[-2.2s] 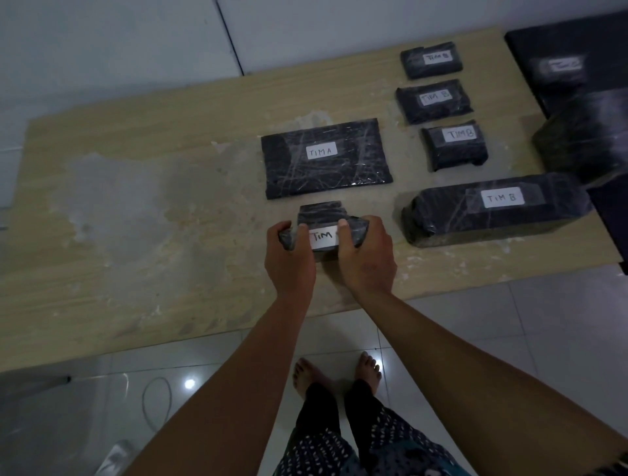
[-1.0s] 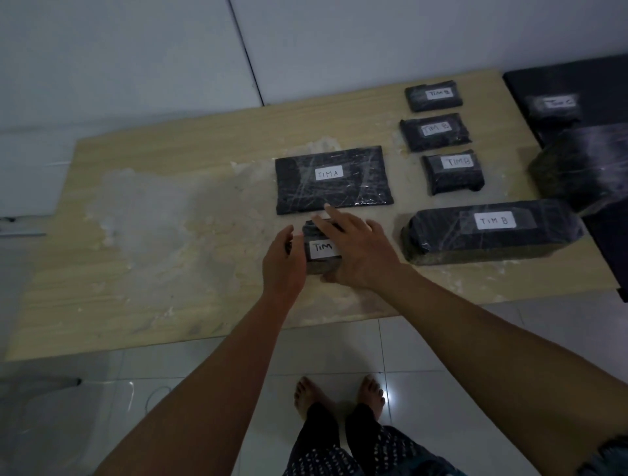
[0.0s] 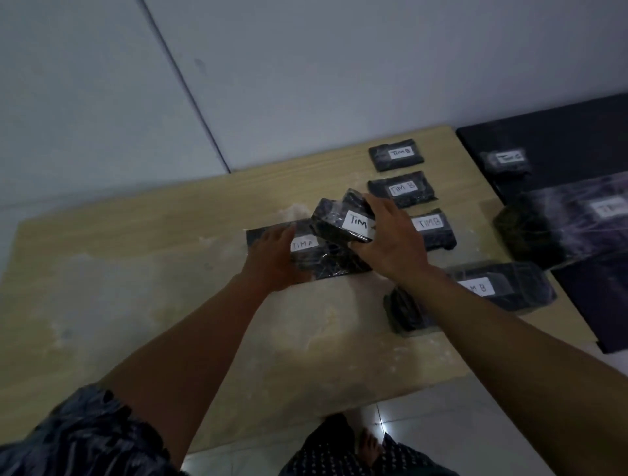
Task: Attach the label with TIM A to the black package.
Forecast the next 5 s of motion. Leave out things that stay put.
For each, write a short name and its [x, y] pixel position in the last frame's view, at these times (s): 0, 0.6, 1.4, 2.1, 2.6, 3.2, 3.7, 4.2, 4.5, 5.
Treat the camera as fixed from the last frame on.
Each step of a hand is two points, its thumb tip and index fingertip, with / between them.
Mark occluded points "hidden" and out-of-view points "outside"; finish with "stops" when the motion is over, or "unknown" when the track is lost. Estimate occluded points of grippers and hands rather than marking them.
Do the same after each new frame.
chunky black TIM A package: [348, 221] [356, 229] [477, 171] outside outside outside outside outside outside outside
flat black TIM A package: [309, 250] [309, 250] [353, 182] [588, 142] outside outside outside outside outside outside
left hand: [313, 276]/[293, 223] [307, 287]/[302, 217] [358, 233]/[334, 143] [590, 211]/[575, 96] outside outside outside outside outside outside/[613, 146]
right hand: [349, 242]/[368, 192] [353, 243]/[372, 200] [474, 195]/[523, 136] outside outside outside outside outside outside outside

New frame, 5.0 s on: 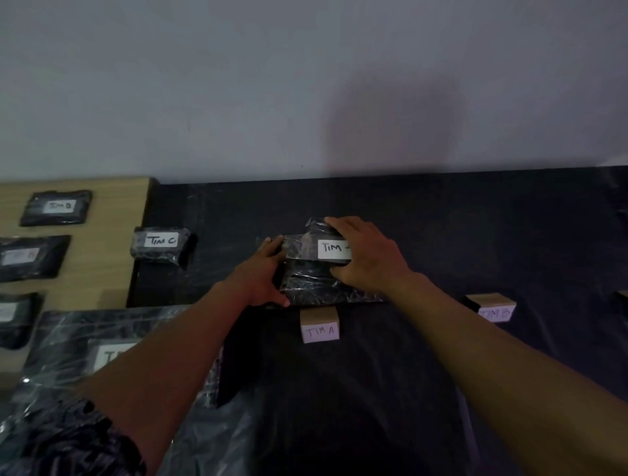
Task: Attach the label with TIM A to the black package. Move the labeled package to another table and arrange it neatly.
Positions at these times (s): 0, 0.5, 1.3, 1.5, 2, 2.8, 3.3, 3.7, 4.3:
left hand: [287, 305]/[291, 244] [285, 300]/[282, 236] [262, 289]/[239, 224] [209, 292]/[178, 236] outside outside outside outside outside
right hand: [332, 268]/[329, 215] [320, 271]/[313, 212] [283, 264]/[282, 214] [223, 276]/[217, 228] outside outside outside outside outside

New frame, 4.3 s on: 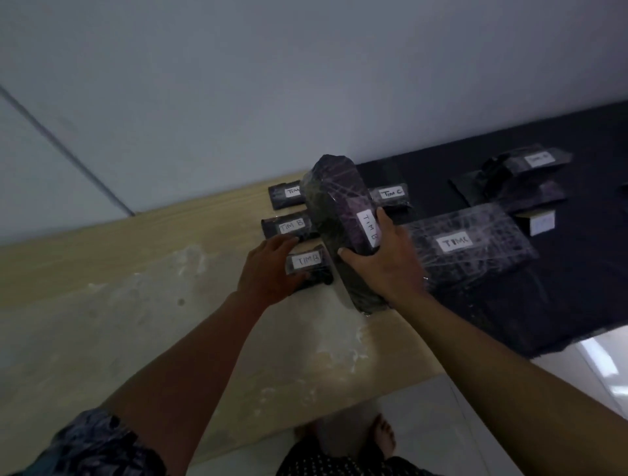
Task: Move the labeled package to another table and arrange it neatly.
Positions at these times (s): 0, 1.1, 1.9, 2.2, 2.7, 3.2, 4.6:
long black TIM B package: [351, 231] [363, 215] outside outside outside outside outside
small thick black TIM B package: [306, 267] [311, 225] [499, 201] [584, 197] outside outside [613, 140]
left hand: [305, 274]/[295, 238] [300, 252]/[302, 202] [527, 247]/[513, 172] [603, 239]/[618, 166] outside outside outside/[618, 122]
right hand: [340, 249]/[380, 207] [347, 240]/[407, 202] outside outside outside outside outside

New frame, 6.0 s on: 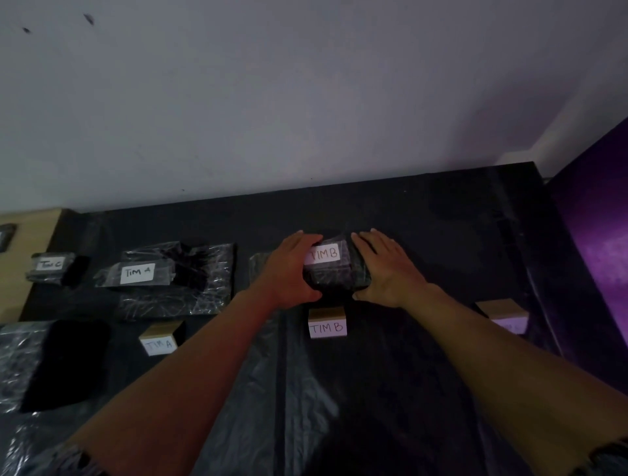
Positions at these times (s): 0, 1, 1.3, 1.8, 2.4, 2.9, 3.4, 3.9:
small flat black TIM B pouch: outside outside outside outside outside outside outside [18, 286]
left hand: [320, 295]/[318, 236] [82, 302]/[65, 264] outside outside outside outside outside outside
right hand: [352, 298]/[355, 231] [137, 287]/[136, 243] outside outside outside outside outside outside

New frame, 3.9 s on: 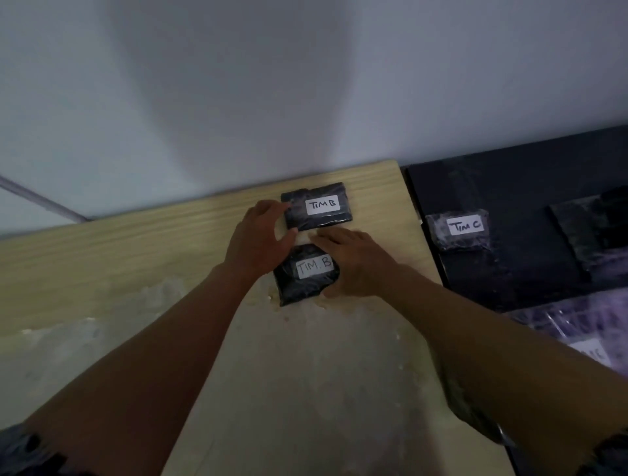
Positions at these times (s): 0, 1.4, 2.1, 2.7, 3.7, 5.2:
small flat black TIM B pouch: [309, 271] [432, 200] outside outside outside outside
smallest black TIM B package: [317, 206] [336, 160] outside outside outside outside
left hand: [293, 231]/[285, 205] [329, 207]/[307, 142] outside outside outside outside
right hand: [321, 294]/[315, 232] [452, 246]/[485, 183] outside outside outside outside

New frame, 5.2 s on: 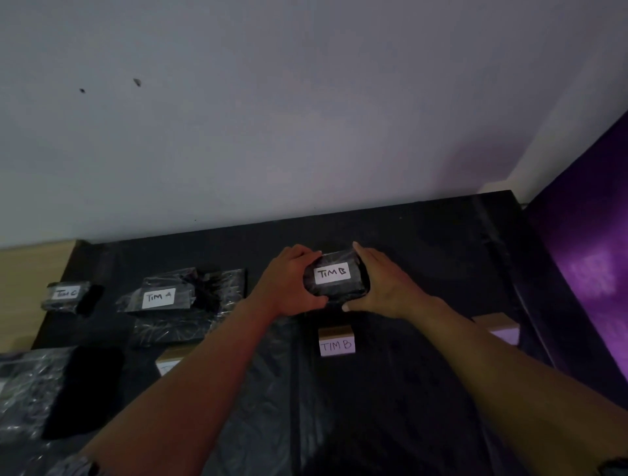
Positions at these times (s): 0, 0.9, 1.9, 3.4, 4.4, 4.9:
large black TIM C box: [44, 393] [44, 393] [44, 393] [36, 385] [90, 361] [77, 361]
small black TIM C package: [66, 295] [66, 295] [66, 295] [66, 295] [79, 291] [48, 283]
left hand: [326, 300]/[318, 251] [301, 282]/[286, 244] outside outside [67, 310]/[78, 273] [38, 306]/[44, 266]
right hand: [342, 310]/[354, 241] [324, 279]/[322, 234] [9, 408]/[10, 359] outside outside/[53, 329] outside/[27, 332]

